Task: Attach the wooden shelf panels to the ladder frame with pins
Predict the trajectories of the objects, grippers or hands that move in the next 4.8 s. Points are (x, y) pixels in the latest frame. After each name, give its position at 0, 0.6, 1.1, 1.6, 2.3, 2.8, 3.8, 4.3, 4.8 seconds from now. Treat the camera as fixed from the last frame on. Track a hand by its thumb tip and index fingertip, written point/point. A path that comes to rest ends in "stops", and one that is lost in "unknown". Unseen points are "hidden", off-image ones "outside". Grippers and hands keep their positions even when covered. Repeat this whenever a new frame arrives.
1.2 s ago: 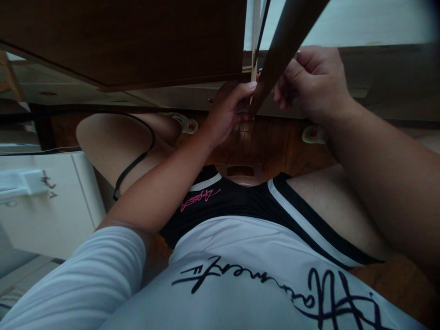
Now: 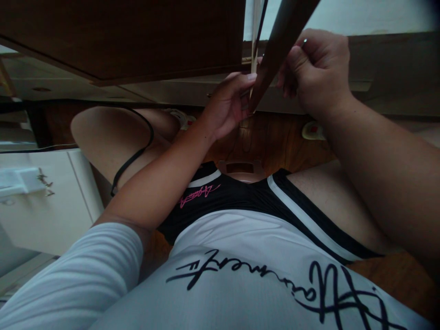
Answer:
silver hex key: (304, 43) (292, 53) (292, 49) (291, 48) (281, 58) (273, 66) (278, 62) (274, 65) (275, 60)
wooden ladder frame: (278, 46) (269, 55) (264, 59) (263, 61) (259, 64) (255, 65) (256, 66) (252, 68) (252, 69)
left hand: (254, 78)/(258, 74) (253, 76)/(256, 76) (253, 74)/(257, 81) (254, 75)/(255, 79) (252, 75)/(262, 62) (252, 75)/(263, 64) (253, 75)/(260, 53) (250, 73)/(256, 57) (249, 73)/(253, 60)
right hand: (288, 49)/(283, 76) (283, 55)/(278, 78) (282, 58)/(279, 80) (286, 52)/(286, 75) (280, 60)/(270, 66) (275, 67)/(270, 87) (277, 65)/(273, 80) (279, 65)/(285, 83) (276, 69)/(269, 83)

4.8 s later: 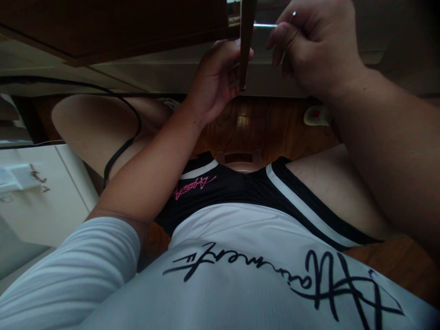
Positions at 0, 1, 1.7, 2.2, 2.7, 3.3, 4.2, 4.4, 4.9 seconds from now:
wooden ladder frame: (246, 40) (244, 43) (243, 44) (244, 47) (244, 44) (241, 48) (246, 48) stops
left hand: (243, 45)/(248, 28) (245, 45)/(255, 31) (242, 45)/(248, 23) (240, 45)/(246, 48) (241, 46)/(250, 37) (240, 45)/(245, 49) (240, 42)/(246, 44) (241, 43)/(250, 44) (243, 46)/(247, 51)
right hand: (275, 37)/(267, 56) (275, 33)/(269, 53) (278, 21)/(275, 51) (273, 23)/(266, 53) unknown

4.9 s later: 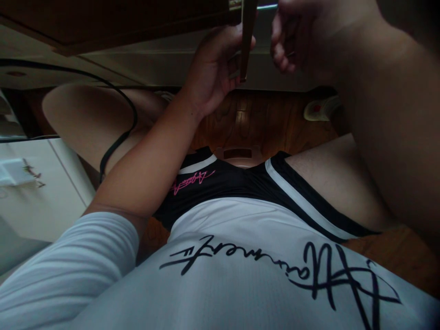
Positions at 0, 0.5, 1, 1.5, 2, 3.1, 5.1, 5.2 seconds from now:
silver hex key: (272, 6) (272, 1) (270, 8) (271, 6) (268, 14) (269, 10) hidden (270, 11)
left hand: (242, 31)/(247, 36) (240, 32)/(246, 35) (240, 29)/(247, 32) (239, 30)/(252, 23) (241, 30)/(250, 29) (241, 30)/(249, 37) (246, 25)/(253, 31) (245, 26)/(253, 30)
right hand: (283, 7)/(279, 37) outside/(269, 26) outside/(265, 33) (273, 3)/(264, 27) (278, 1)/(268, 41) (271, 1)/(264, 40) (291, 6)/(300, 16) (285, 11)/(298, 22)

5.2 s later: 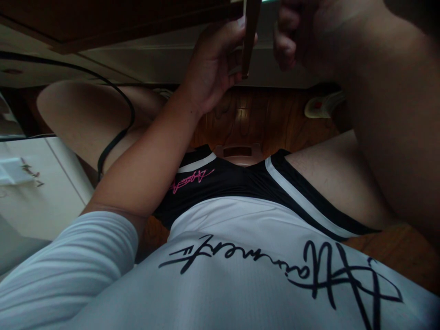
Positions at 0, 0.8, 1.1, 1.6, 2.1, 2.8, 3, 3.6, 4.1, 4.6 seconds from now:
silver hex key: (270, 1) outside (269, 2) (274, 2) (272, 3) (271, 2) outside outside (270, 1) outside
wooden ladder frame: (250, 34) (249, 32) (248, 30) (250, 29) (251, 29) (248, 19) (250, 14) (248, 17) (249, 15) outside
left hand: (244, 18)/(253, 22) (244, 20)/(253, 27) (244, 17)/(248, 27) (244, 19)/(250, 23) (245, 19)/(250, 28) (244, 16)/(244, 23) (245, 15)/(248, 18) (244, 20)/(257, 3) (244, 18)/(252, 16) (245, 18)/outside
right hand: (286, 1)/(300, 12) (279, 5)/(290, 19) outside/(274, 39) (286, 2)/(301, 9) outside/(287, 29) outside/(284, 35) outside/(282, 33) (267, 3)/(281, 39) (271, 4)/(285, 37) outside/(285, 34)

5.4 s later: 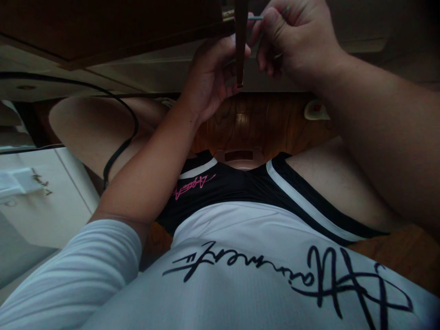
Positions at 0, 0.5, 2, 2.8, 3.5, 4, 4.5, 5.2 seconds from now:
silver hex key: (261, 18) (262, 20) (271, 7) (262, 18) (263, 14) (263, 15) (264, 17) (262, 22)
left hand: (240, 35)/(248, 44) (239, 37)/(248, 11) (240, 36)/(253, 26) (236, 36)/(252, 28) (238, 33)/(250, 24) (237, 36)/(251, 24) (239, 35)/(251, 27) (240, 35)/(255, 31)
right hand: (259, 11)/(256, 43) (272, 19)/(278, 33) (283, 6)/(287, 13) (268, 4)/(273, 40) (270, 3)/(277, 40) (271, 1)/(280, 40) (266, 14)/(270, 44) (270, 13)/(276, 35)

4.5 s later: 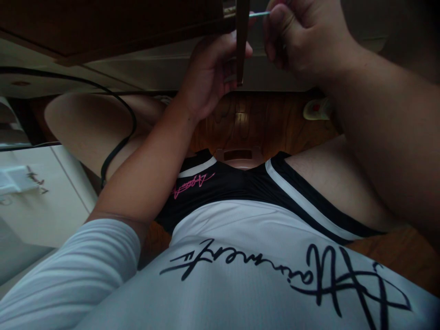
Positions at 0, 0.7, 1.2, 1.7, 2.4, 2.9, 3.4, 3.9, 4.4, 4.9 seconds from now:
left hand: (239, 32)/(252, 24) (241, 32)/(256, 28) (234, 23)/(248, 24) (233, 26)/(251, 25) (232, 28)/(250, 24) (229, 29)/(246, 27) (230, 28)/(247, 29) (232, 29)/(248, 32) stops
right hand: (267, 11)/(271, 42) (271, 10)/(277, 32) outside/(271, 40) outside/(269, 44) outside/(269, 43) outside/(266, 39) outside/(267, 46) outside/(265, 50) (273, 12)/(289, 16) (261, 1)/(283, 34)

